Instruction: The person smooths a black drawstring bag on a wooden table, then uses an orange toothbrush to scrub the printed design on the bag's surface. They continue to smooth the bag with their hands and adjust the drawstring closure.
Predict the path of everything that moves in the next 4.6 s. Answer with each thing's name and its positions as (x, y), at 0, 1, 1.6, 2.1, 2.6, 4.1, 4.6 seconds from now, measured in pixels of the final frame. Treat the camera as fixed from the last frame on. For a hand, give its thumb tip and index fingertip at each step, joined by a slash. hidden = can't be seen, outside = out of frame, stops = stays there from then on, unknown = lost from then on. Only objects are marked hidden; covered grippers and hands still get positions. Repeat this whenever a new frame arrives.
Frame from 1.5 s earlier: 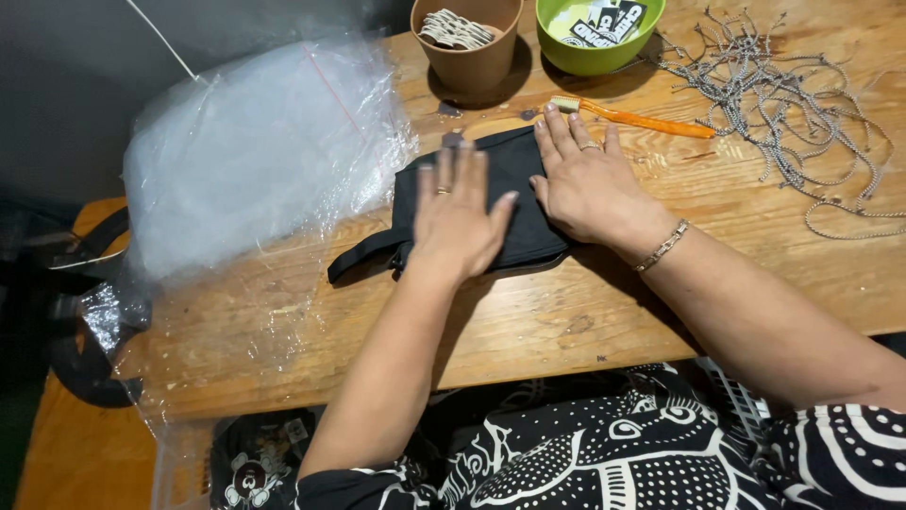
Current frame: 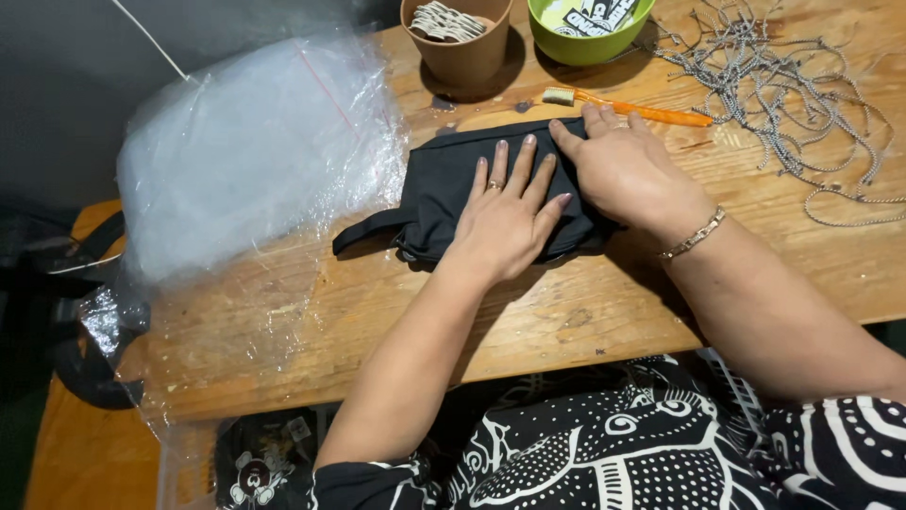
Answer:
black pouch with printed design: (498, 194) (508, 187) (522, 142) (566, 190) (513, 217) (519, 242) (516, 245)
left hand: (566, 201)/(550, 160) (522, 269)/(499, 172) (532, 179)/(495, 151) (462, 151)/(456, 143) (503, 172)/(483, 135) (520, 206)/(491, 183) (510, 199)/(505, 167)
right hand: (594, 157)/(554, 127) (550, 180)/(560, 123) (573, 142)/(557, 119) (631, 73)/(644, 68) (505, 190)/(512, 143) (543, 163)/(553, 157) (554, 166)/(563, 154)

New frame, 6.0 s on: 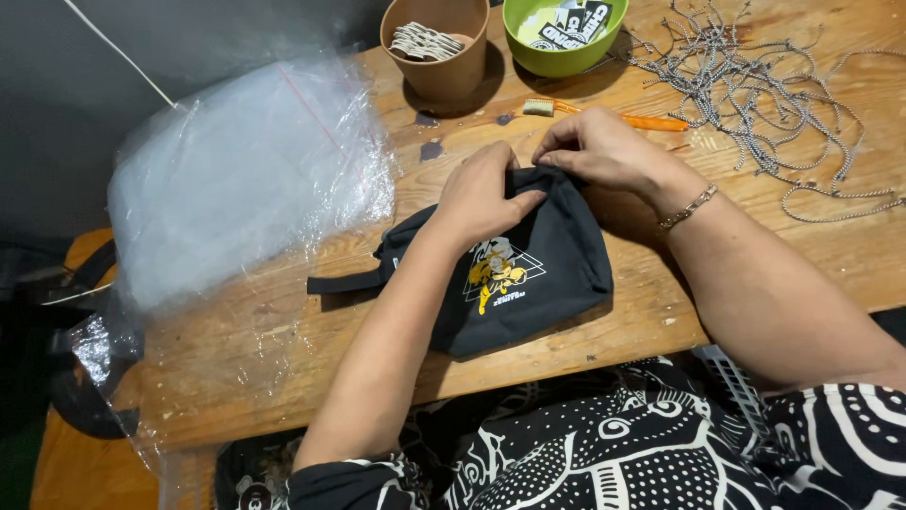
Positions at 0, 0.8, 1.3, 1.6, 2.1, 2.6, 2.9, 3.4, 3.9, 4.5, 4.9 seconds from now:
left hand: (539, 195)/(514, 176) (540, 202)/(526, 182) (539, 207)/(527, 183) (542, 202)/(528, 180) (552, 203)/(526, 187) (566, 194)/(539, 194) (556, 188)/(544, 186) (541, 186)/(541, 193) (531, 190)/(534, 196) (520, 183)/(519, 187) (506, 178)/(497, 193)
right hand: (540, 164)/(533, 161) (548, 173)/(564, 172) (547, 175)/(546, 180) (551, 174)/(548, 175) (548, 166)/(565, 174) (559, 174)/(547, 156) (554, 163)/(535, 145) (546, 184)/(518, 156) (544, 176)/(525, 156) (539, 231)/(546, 194) (555, 229)/(546, 194)

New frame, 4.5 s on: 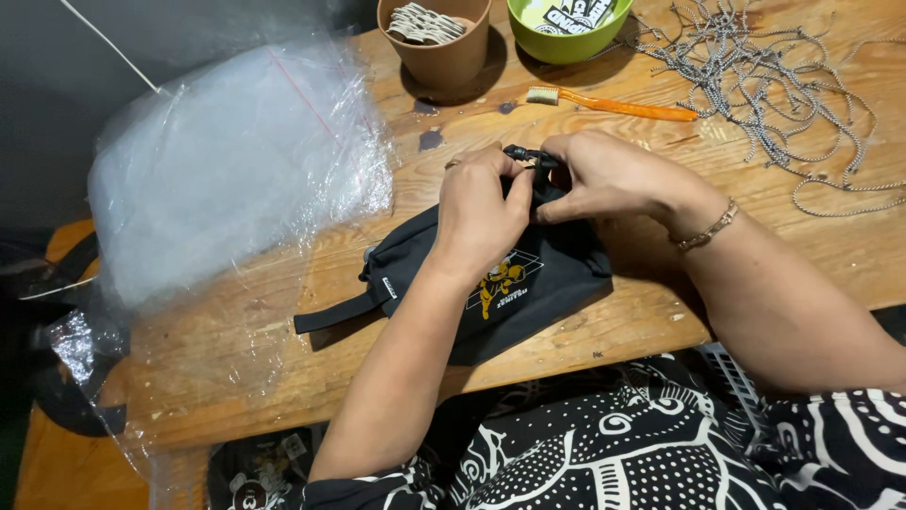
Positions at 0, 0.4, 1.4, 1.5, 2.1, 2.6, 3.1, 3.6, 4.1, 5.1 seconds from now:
black pouch with printed design: (497, 272) (501, 274) (518, 279) (515, 277) (517, 280) (517, 278) (516, 276) (516, 278) (521, 279) (514, 259)
left hand: (526, 174)/(524, 179) (510, 169)/(501, 185) (505, 167)/(507, 192) (507, 163)/(490, 203) (522, 170)/(510, 194) (511, 177)/(496, 197) (515, 173)/(499, 192) (503, 162)/(489, 182) (526, 156)/(515, 178) (529, 142)/(517, 168)
right hand: (544, 225)/(551, 186) (560, 223)/(550, 186) (537, 193)/(528, 149) (532, 202)/(526, 134) (538, 196)/(536, 180) (529, 194)/(532, 183) (523, 191)/(535, 182) (535, 191)/(552, 173) (542, 189)/(549, 154) (582, 106)/(595, 121)

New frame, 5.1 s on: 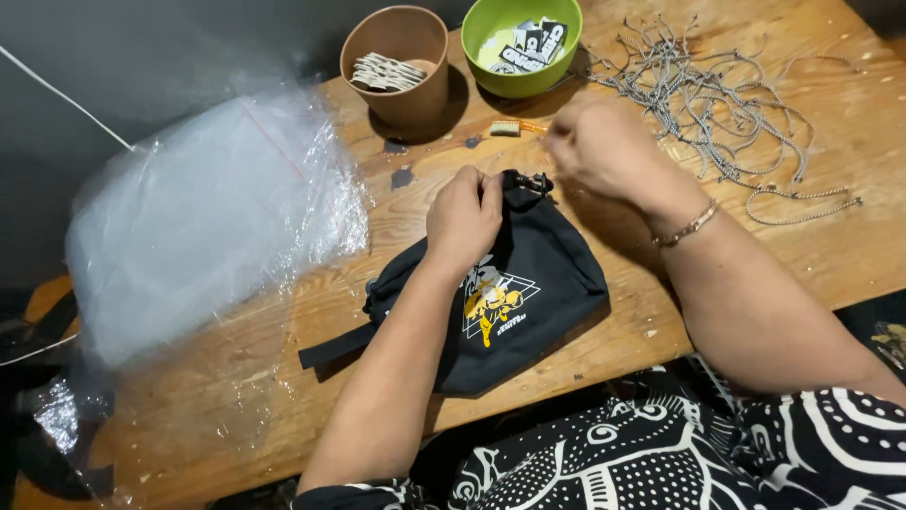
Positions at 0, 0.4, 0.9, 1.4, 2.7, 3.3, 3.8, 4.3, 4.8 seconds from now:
gray braided string: hidden hidden (567, 119) (574, 139) hidden hidden (533, 146) (557, 171) (547, 183)
skull-and-crossbones tag: hidden hidden hidden hidden hidden (401, 73) (430, 95) (488, 155) (486, 183)
left hand: (497, 176)/(488, 199) (506, 176)/(493, 199) (510, 187)/(506, 187) (469, 149)/(463, 151) (410, 118)/(397, 91) (447, 159)/(417, 104) (454, 173)/(452, 139) (449, 174)/(473, 156) (489, 191)/(479, 150)
right hand: (544, 138)/(558, 150) (630, 95)/(626, 75) (584, 121)/(586, 115) (570, 123)/(577, 118) (416, 67)/(415, 59) (425, 65)/(415, 62) (455, 57)/(459, 55) (504, 120)/(506, 117) (494, 151)/(492, 128)

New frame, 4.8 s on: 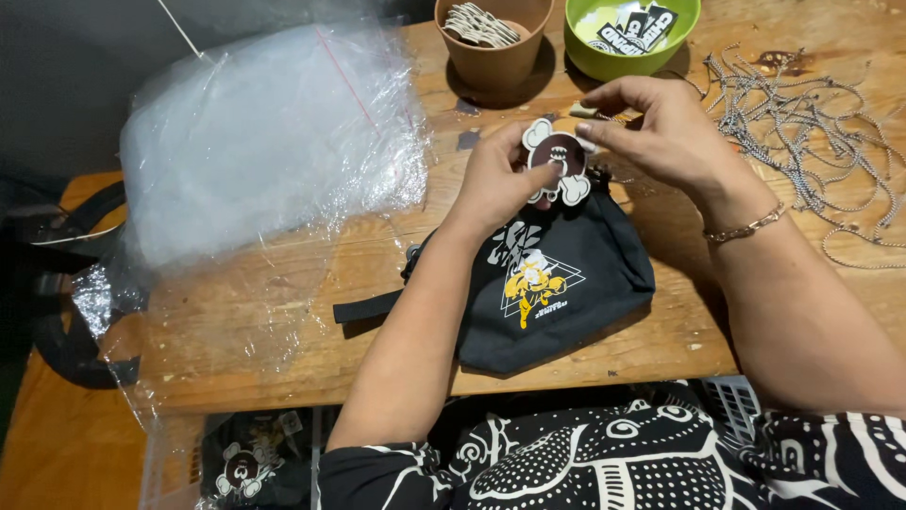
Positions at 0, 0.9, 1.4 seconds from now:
skull-and-crossbones tag: (558, 163) (572, 143) (573, 150)
left hand: (559, 171)/(558, 127) (545, 151)/(542, 145) (556, 154)/(560, 143)
right hand: (579, 130)/(580, 107) (607, 124)/(586, 129) (569, 150)/(568, 145)

